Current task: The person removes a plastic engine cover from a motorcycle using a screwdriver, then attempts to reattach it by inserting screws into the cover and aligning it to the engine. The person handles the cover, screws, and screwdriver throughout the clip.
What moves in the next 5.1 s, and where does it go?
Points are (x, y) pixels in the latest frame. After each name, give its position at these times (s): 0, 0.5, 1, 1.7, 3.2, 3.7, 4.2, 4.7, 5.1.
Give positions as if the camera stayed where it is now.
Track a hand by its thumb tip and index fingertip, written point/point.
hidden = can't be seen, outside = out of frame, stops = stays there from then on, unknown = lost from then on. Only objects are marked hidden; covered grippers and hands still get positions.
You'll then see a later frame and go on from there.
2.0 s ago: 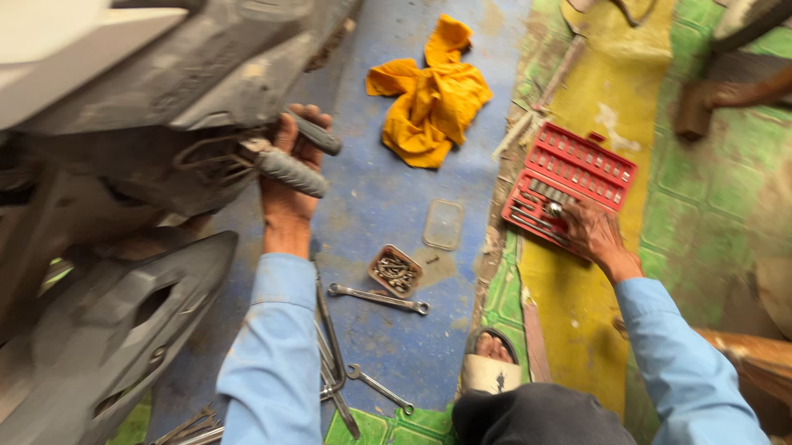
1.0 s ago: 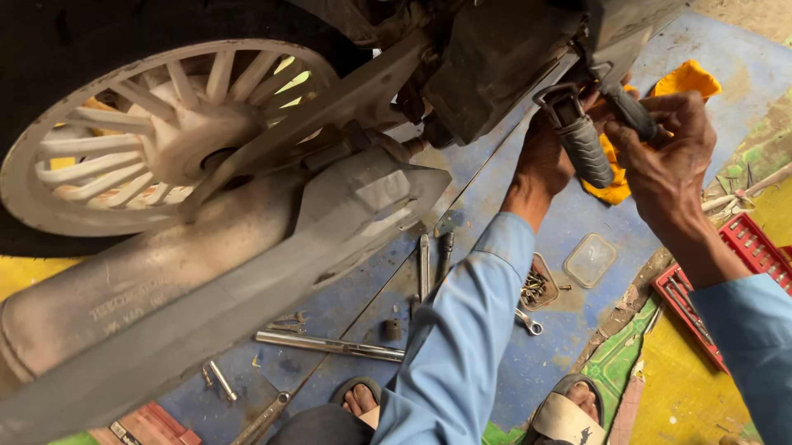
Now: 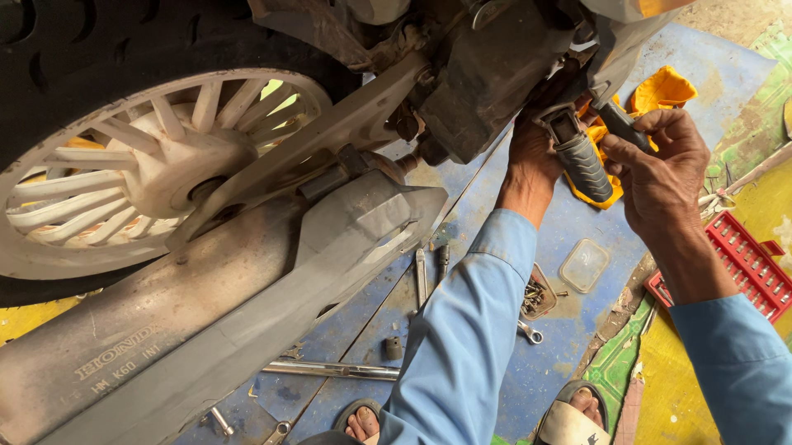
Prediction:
gray plastic vented engine cover: (493, 77) (493, 77) (493, 77) (493, 77) (493, 77) (493, 77) (533, 100) (522, 91) (539, 89)
black-handled screwdriver: (616, 119) (611, 121) (607, 123) (609, 118) (600, 123) (601, 123) (604, 125) (608, 132) (611, 134)
left hand: (570, 72)/(570, 39) (601, 88)/(594, 61) (559, 66)/(585, 28) (608, 89)/(600, 65) (587, 76)/(573, 37) (551, 124)/(569, 112) (573, 116)/(467, 56) (524, 89)/(494, 42) (531, 101)/(508, 45)
right hand: (607, 135)/(638, 124) (638, 115)/(627, 129) (635, 116)/(615, 129) (623, 123)/(619, 126) (610, 118)/(597, 122) (610, 111)/(592, 124) (613, 112)/(597, 127) (604, 114)/(587, 126) (609, 115)/(594, 128)

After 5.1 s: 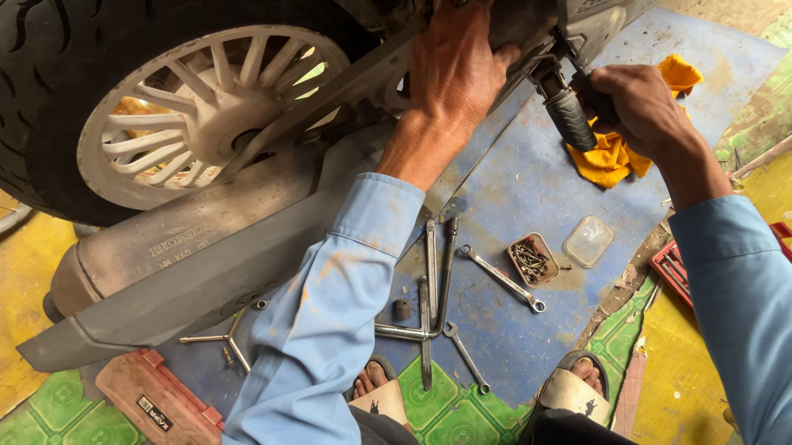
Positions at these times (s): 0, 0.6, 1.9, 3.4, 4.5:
gray plastic vented engine cover: (517, 35) (508, 39) (498, 66) (489, 105) (580, 183)
black-handled screwdriver: (589, 84) (569, 89) (592, 114) hidden (748, 165)
left hand: (514, 48)/outside (514, 53)/outside (506, 91)/(494, 16) (478, 136)/(473, 72) (569, 231)/(575, 216)
right hand: (585, 65)/(575, 81) (572, 76)/(571, 86) (575, 90)/(566, 100) (573, 122)/(570, 124) (618, 201)/(610, 187)

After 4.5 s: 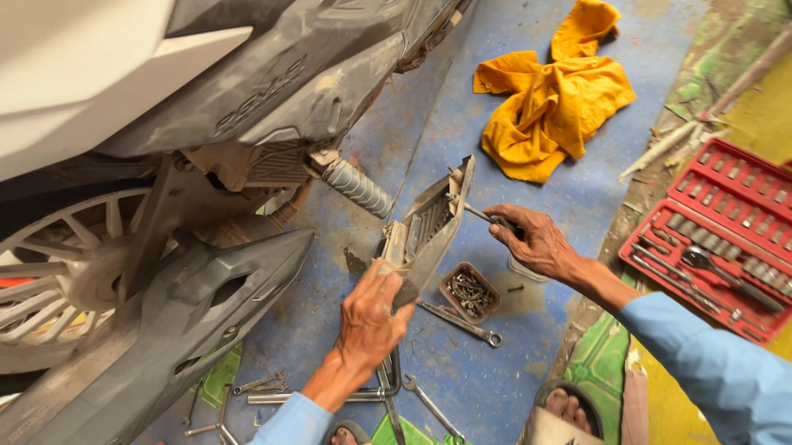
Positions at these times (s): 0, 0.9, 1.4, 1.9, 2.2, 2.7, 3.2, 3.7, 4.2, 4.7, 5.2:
gray plastic vented engine cover: (427, 232) (448, 224) (448, 231) (450, 235) (453, 235) (453, 239) (449, 239) (447, 238) (445, 240) (448, 242) (473, 226)
black-handled screwdriver: (497, 220) (519, 189) (500, 205) (501, 207) (494, 208) (482, 210) (467, 213) (467, 213) (467, 213) hidden hidden
left hand: (410, 300)/(402, 287) (458, 297)/(443, 279) (465, 306)/(453, 296) (468, 306)/(464, 303) (471, 306)/(468, 304) (472, 310)/(471, 312) (470, 311)/(466, 311) (465, 310)/(462, 308) (467, 307)/(463, 308) (468, 304)/(464, 306) (420, 293)/(396, 270)
right hand: (492, 231)/(485, 213) (502, 214)/(497, 203) (509, 218)/(506, 210) (535, 213)/(532, 202) (502, 208)/(498, 195) (487, 187)/(466, 177) (497, 171)/(489, 163) (476, 195)/(481, 189) (520, 199)/(516, 175) (493, 228)/(478, 194) (527, 214)/(495, 184)

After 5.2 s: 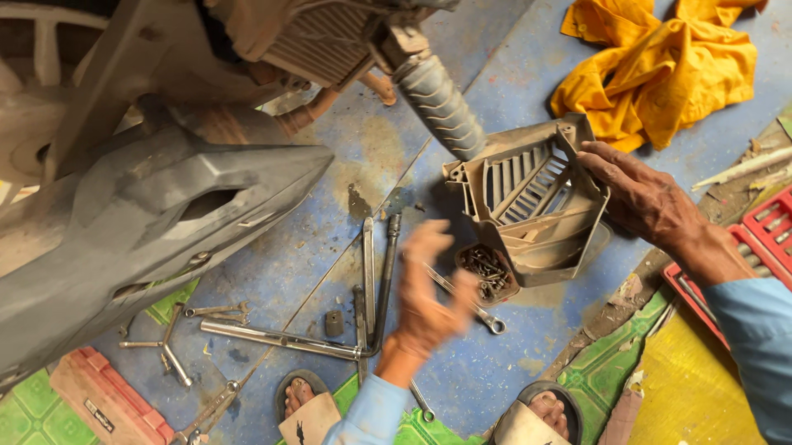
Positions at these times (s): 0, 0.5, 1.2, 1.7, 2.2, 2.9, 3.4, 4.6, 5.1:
gray plastic vented engine cover: (532, 200) (531, 202) (542, 211) (553, 225) (554, 240) (543, 236) (536, 239) (543, 211) (588, 159)
short metal screw sleeve: hidden hidden (442, 196) (446, 214) (446, 220) (431, 228) (447, 205) hidden hidden
left hand: (465, 269)/(443, 234) (416, 214)/(422, 200) (438, 201)/(442, 196) (440, 225)/(447, 216) (442, 229)/(447, 224) (423, 235)/(429, 231) (449, 213)/(440, 209) (418, 219)/(408, 215) (446, 231)/(441, 224)
right hand: (604, 202)/(585, 155) (609, 202)/(584, 159) (611, 200)/(606, 175) (612, 215)/(607, 181) (580, 247)/(587, 195) (613, 215)/(601, 190) (604, 225)/(587, 192) (620, 221)/(596, 170) (635, 196)/(620, 183)

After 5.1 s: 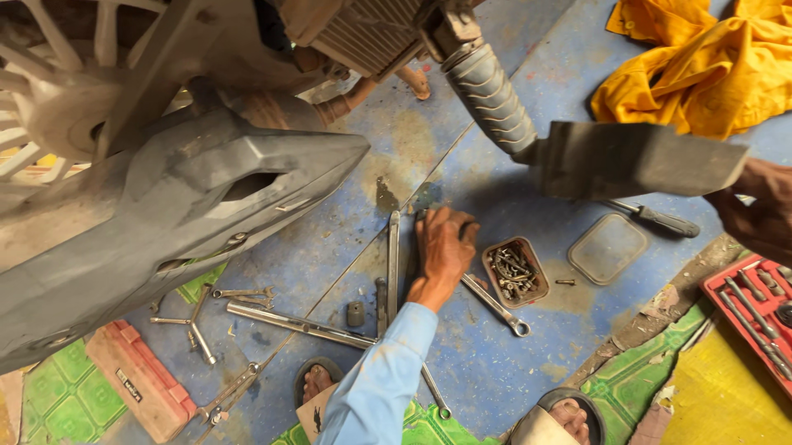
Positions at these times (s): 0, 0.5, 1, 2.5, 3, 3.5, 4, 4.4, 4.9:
gray plastic vented engine cover: (631, 161) (640, 124) (639, 143) (640, 145) (638, 148) (594, 166) (472, 232) (465, 234) (459, 236)
short metal screw sleeve: hidden hidden hidden hidden hidden hidden (625, 176) (600, 201) (566, 236)
left hand: (475, 228)/(470, 221) (477, 237)/(470, 223) (479, 231)/(472, 221) (534, 162)/(521, 150) (536, 181)/(528, 155) (492, 201)/(486, 176) (399, 236)/(400, 227) (393, 240)/(393, 230) (410, 237)/(420, 230)
right hand: (681, 202)/(664, 187) (683, 173)/(666, 164) (685, 179)/(672, 182) (710, 169)/(721, 185) (702, 186)/(683, 192) (662, 211)/(655, 186) (626, 211)/(624, 189) (630, 189)/(623, 178) (580, 237)/(563, 236)

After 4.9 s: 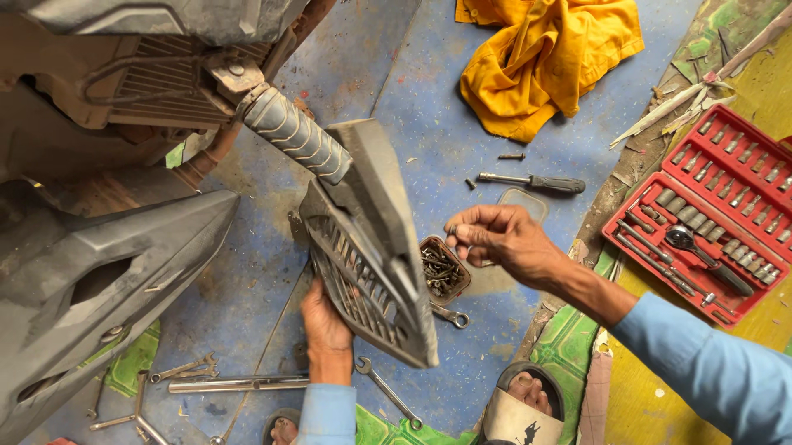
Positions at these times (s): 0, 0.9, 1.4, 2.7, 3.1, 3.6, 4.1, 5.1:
gray plastic vented engine cover: (369, 253) (390, 248) (398, 241) (404, 231) (437, 226) (449, 214) (452, 206) (441, 232)
left hand: (319, 269)/(329, 259) (324, 273)/(325, 262) (317, 268)/(320, 258) (324, 267)/(319, 256) (319, 266)/(347, 246) (363, 263)/(376, 244) (358, 262)/(372, 238) (320, 207)/(346, 183)
right hand: (463, 230)/(451, 231) (450, 257)/(442, 256) (469, 247)/(464, 251) (487, 232)/(474, 239) (498, 218)/(493, 224) (513, 215)/(504, 216) (516, 222)/(516, 219) (510, 216)/(493, 199)

